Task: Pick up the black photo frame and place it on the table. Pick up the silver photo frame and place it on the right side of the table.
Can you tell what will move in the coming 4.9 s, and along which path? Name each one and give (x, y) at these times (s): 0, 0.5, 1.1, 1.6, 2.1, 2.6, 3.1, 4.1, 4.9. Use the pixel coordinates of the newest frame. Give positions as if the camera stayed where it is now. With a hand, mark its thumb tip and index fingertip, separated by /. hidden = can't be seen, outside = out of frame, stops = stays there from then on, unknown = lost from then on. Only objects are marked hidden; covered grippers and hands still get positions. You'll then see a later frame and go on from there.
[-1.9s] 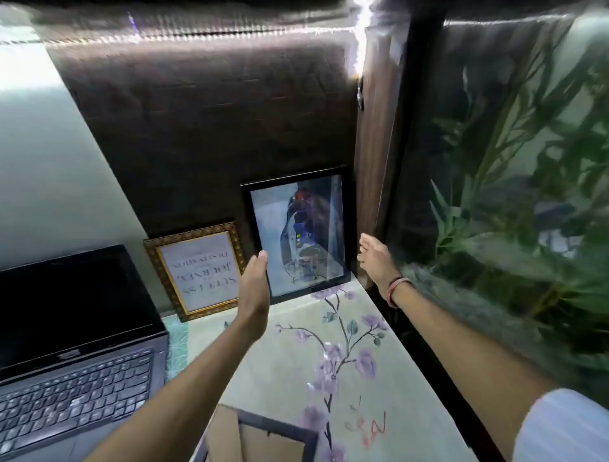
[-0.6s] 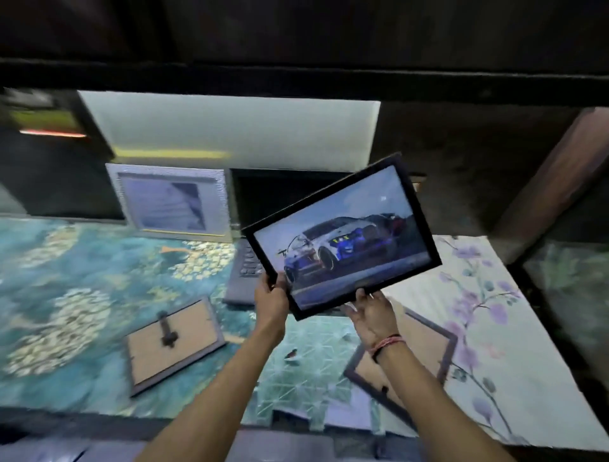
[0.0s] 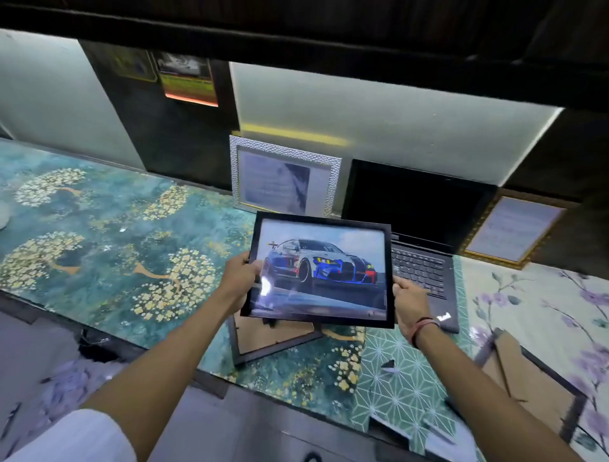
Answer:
black photo frame with car picture: (321, 269) (279, 271) stops
silver textured photo frame: (284, 181) (284, 181) (284, 181) (284, 183) (282, 183) (346, 233) (548, 269) (608, 241) outside
left hand: (261, 268)/(266, 268) (228, 273)/(233, 270) (232, 231)/(230, 227) (235, 189)/(236, 169) (223, 183)/(208, 186) (305, 236)/(307, 226) (516, 247)/(530, 233) (596, 246)/(584, 217) (546, 252)/(533, 237)
right hand: (393, 295)/(377, 280) (342, 283)/(338, 286) (324, 226)/(327, 221) (328, 190)/(333, 195) (338, 200)/(334, 196) (414, 273)/(418, 267) outside outside (553, 258)/(540, 259)

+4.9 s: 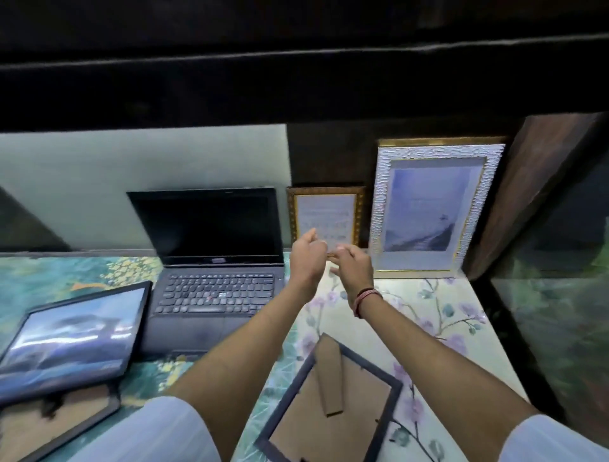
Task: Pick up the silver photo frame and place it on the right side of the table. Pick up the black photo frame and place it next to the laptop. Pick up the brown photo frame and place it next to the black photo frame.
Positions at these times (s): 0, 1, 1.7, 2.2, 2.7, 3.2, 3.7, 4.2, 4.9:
black photo frame with car picture: (72, 341) (72, 327) (91, 234) (97, 231) (94, 231) stops
left hand: (324, 247)/(321, 232) (10, 348)/(12, 352) (33, 267)/(48, 246) (47, 268)/(41, 243) (53, 267)/(41, 250) (56, 273)/(48, 253) (92, 292)/(95, 264) (238, 291)/(246, 264) (307, 244)/(294, 220)
right hand: (337, 251)/(329, 254) (122, 313)/(119, 315) (126, 249)/(152, 232) (123, 252)/(154, 229) (128, 253)/(155, 232) (134, 254)/(157, 230) (136, 276)/(150, 255) (292, 266)/(294, 258) (350, 244)/(360, 225)

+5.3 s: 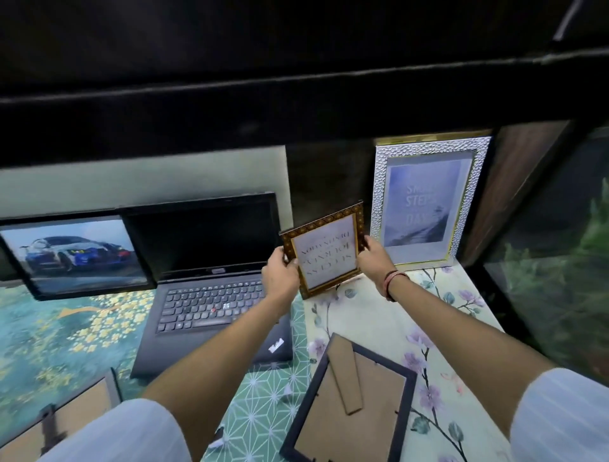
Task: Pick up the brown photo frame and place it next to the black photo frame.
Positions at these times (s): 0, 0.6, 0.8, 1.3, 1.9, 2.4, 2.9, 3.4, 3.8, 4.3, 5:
brown-gold "Success is a Journey" frame: (325, 251) (129, 321) (28, 337) outside outside outside (1, 263) (3, 263) (1, 260) (0, 268) (0, 268)
left hand: (294, 258)/(295, 253) (83, 401)/(85, 383) outside outside outside outside outside outside outside outside (116, 361)/(122, 351)
right hand: (358, 258)/(348, 244) (155, 344)/(138, 342) (14, 339)/(17, 341) outside outside outside outside/(11, 257) outside outside outside/(6, 278) (119, 362)/(130, 352)

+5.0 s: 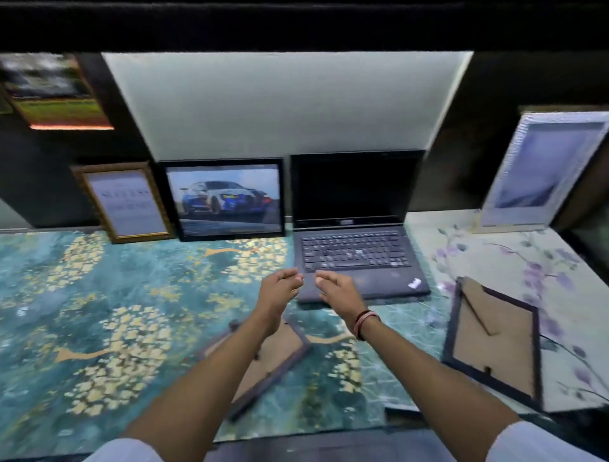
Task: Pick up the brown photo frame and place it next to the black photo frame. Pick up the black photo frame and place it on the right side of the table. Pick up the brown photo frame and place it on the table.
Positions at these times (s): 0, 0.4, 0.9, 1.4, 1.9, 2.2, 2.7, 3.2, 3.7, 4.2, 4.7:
dark "Stay Focused" photo frame: (495, 341) (495, 341) (499, 339) (515, 346) (528, 311) (511, 282) (511, 263) (498, 280) (503, 287) stops
left hand: (302, 283)/(302, 276) (459, 324)/(462, 318) (462, 332)/(453, 318) (451, 333)/(469, 305) (480, 299)/(488, 295) (484, 286)/(483, 278) (470, 270)/(477, 262) (464, 290)/(473, 285) (455, 318)/(441, 297) (309, 334)/(310, 324) (218, 369)/(209, 353)
right hand: (316, 281)/(312, 276) (497, 313)/(488, 313) (482, 319)/(494, 317) (508, 318)/(521, 328) (557, 300)/(539, 291) (557, 323)/(548, 314) (555, 305)/(560, 310) (550, 318)/(544, 324) (523, 355)/(520, 359) (370, 342)/(370, 347) (299, 341)/(304, 346)

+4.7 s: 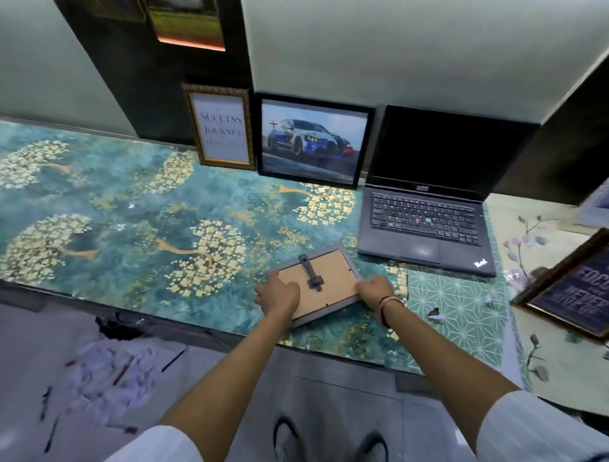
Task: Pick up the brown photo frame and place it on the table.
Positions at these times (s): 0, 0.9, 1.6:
brown "Great Things" photo frame: (317, 285) (318, 251) (305, 240)
left hand: (286, 290)/(278, 275) (256, 243)/(275, 251) (255, 239)/(272, 244)
right hand: (358, 286)/(363, 291) (360, 214)/(354, 228) (340, 215)/(337, 223)

